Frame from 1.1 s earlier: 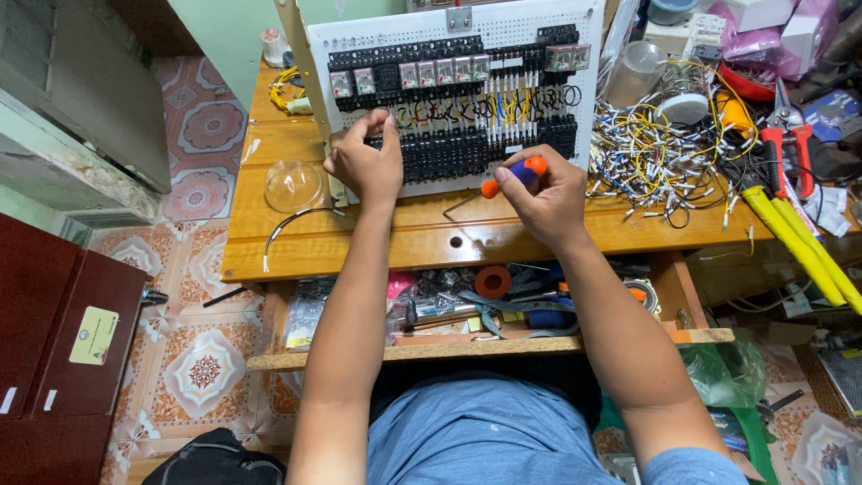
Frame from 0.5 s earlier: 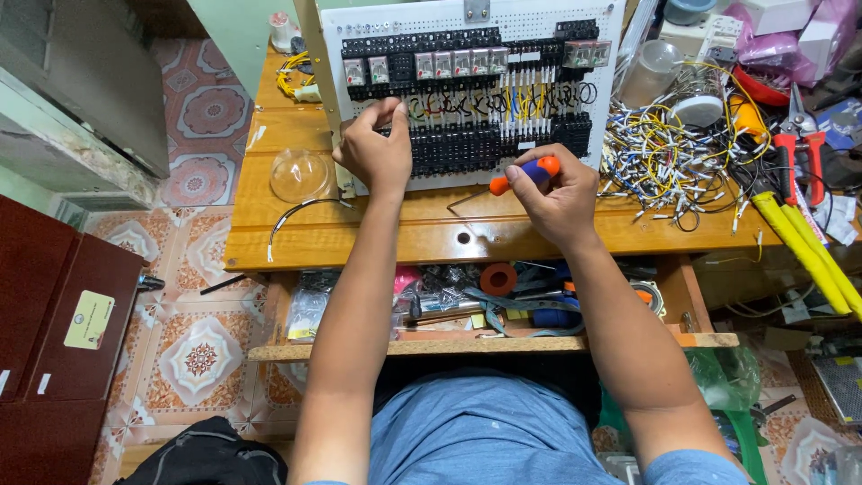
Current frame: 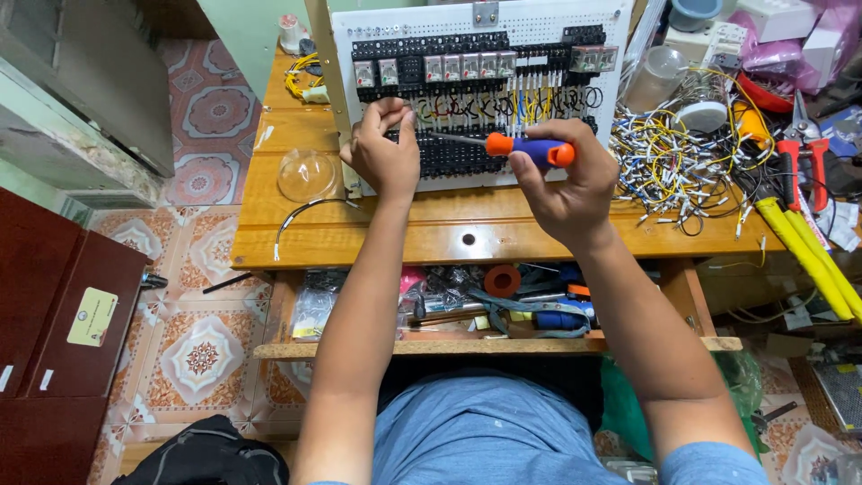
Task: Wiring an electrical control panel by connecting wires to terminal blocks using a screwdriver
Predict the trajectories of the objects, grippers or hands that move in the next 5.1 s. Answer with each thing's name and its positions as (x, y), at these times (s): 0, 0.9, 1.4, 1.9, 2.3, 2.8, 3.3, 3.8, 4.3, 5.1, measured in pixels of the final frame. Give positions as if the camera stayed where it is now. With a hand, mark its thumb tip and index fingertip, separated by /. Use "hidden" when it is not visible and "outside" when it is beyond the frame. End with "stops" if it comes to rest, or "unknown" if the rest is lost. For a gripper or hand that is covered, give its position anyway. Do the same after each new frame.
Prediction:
orange and blue screwdriver: (504, 145) (422, 125) hidden hidden hidden hidden hidden (466, 150) (595, 146) (598, 150)
right hand: (518, 150)/(530, 132) (406, 118)/(403, 97) (384, 97)/(398, 93) (400, 101)/(375, 87) (407, 101)/(396, 106) (386, 102)/(400, 106) (391, 100)/(419, 107) (468, 137)/(483, 131) (656, 117)/(642, 133) (647, 118)/(634, 137)

